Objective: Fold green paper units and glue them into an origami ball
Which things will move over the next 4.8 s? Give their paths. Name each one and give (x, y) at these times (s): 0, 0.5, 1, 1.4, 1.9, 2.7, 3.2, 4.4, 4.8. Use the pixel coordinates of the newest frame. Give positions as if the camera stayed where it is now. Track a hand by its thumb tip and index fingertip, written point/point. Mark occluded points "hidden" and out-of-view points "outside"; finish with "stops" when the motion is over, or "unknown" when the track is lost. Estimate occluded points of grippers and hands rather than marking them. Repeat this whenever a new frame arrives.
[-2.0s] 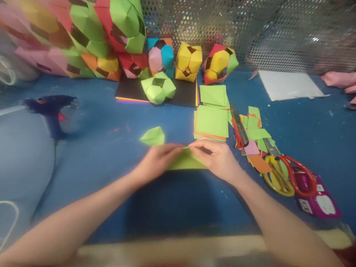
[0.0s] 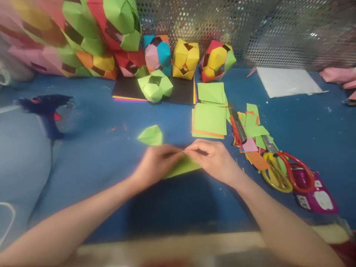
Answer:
left hand: (184, 154)/(184, 156) (179, 153)/(183, 154) (177, 152)/(180, 155) (180, 152)/(184, 153) (177, 152)/(179, 155) (175, 158)/(173, 158) (173, 155)/(168, 157) stops
right hand: (187, 151)/(186, 157) (187, 152)/(182, 153) (186, 151)/(184, 154) (187, 151)/(183, 157) (186, 151)/(183, 151) (188, 149)/(185, 153) (189, 147)/(190, 147) (187, 146)/(188, 153) (190, 156)/(187, 158)

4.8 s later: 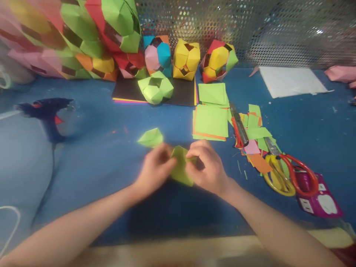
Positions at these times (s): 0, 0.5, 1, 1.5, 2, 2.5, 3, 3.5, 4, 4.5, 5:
green folded paper unit: (181, 165) (182, 168) (184, 170) (183, 172) (182, 175) (181, 181) (181, 167) (182, 164) (184, 157) (181, 160) (180, 160)
left hand: (175, 159)/(169, 161) (175, 159)/(169, 161) (176, 161)/(170, 162) (179, 160)/(176, 159) (178, 164)/(178, 164) (181, 167)/(180, 169) (173, 160)/(174, 157) (173, 158)/(174, 154) (172, 157)/(169, 156) (177, 160)/(176, 160) (175, 158)/(173, 160)
right hand: (191, 160)/(188, 162) (186, 152)/(182, 153) (186, 154)/(185, 157) (187, 157)/(185, 162) (184, 161)/(180, 162) (184, 163)/(179, 165) (186, 156)/(183, 159) (189, 153)/(185, 158) (190, 151)/(190, 153) (187, 158)/(190, 152) (189, 155)/(185, 155)

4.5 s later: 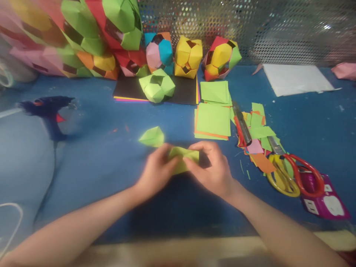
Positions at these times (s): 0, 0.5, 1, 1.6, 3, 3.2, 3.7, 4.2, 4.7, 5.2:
green folded paper unit: (182, 159) (181, 159) (181, 161) (183, 161) (179, 163) (181, 167) (181, 162) (181, 159) (186, 160) (184, 162)
left hand: (178, 159)/(177, 159) (176, 157)/(174, 159) (176, 158)/(178, 157) (177, 157)/(179, 157) (179, 155)/(180, 157) (181, 159)/(182, 162) (181, 157)/(180, 160) (179, 152)/(179, 150) (180, 154)/(181, 157) (180, 154)/(182, 156)
right hand: (188, 157)/(191, 151) (190, 154)/(187, 154) (187, 154)/(183, 156) (187, 154)/(182, 156) (188, 156)/(187, 160) (186, 159)/(181, 156) (186, 159)/(184, 153) (190, 153)/(187, 155) (191, 150)/(189, 153) (190, 152)/(187, 156)

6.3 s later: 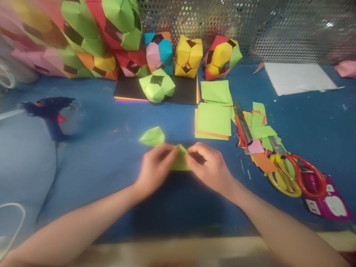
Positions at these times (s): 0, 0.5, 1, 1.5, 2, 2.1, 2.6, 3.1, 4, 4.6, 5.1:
green folded paper unit: (180, 159) (182, 162) (181, 160) (178, 162) (189, 143) (185, 148) (181, 150) (175, 144) (174, 178) stops
green folded paper unit: (153, 136) (153, 136) (153, 136) (153, 136) (153, 136) (153, 136) (154, 130) (138, 137) (157, 177) (151, 174) (159, 181)
left hand: (177, 151)/(178, 154) (180, 154)/(183, 152) (176, 150)/(184, 147) (179, 152)/(184, 148) (149, 127)/(152, 124) (152, 131)/(152, 133) (153, 128)/(153, 130) (137, 136)/(134, 131) (154, 169)/(162, 159) (144, 167)/(149, 157) (158, 176)/(158, 171)
right hand: (188, 155)/(186, 157) (188, 154)/(188, 160) (189, 152)/(189, 155) (185, 156)/(183, 155) (197, 140)/(195, 140) (193, 143)/(191, 143) (188, 145)/(186, 145) (181, 136)/(178, 139) (165, 189)/(158, 187) (157, 193)/(162, 183) (165, 185)/(174, 182)

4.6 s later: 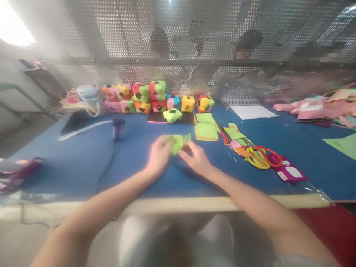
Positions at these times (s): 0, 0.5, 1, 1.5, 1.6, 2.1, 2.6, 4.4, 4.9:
green folded paper unit: (187, 139) (187, 139) (187, 139) (187, 139) (187, 139) (183, 147) (182, 149) stops
left hand: (172, 141)/(173, 140) (179, 149)/(178, 148) (177, 149)/(177, 148) (170, 142)/(170, 140) (171, 143)/(171, 141) (169, 144)/(171, 141) (178, 146)/(181, 145) (173, 146)/(172, 144) (177, 148)/(176, 144)
right hand: (180, 151)/(181, 150) (184, 146)/(188, 149) (181, 148)/(184, 151) (192, 138)/(192, 135) (187, 142)/(187, 137) (184, 143)/(183, 142) (182, 147)/(183, 147) (183, 144)/(186, 145) (182, 143)/(184, 146)

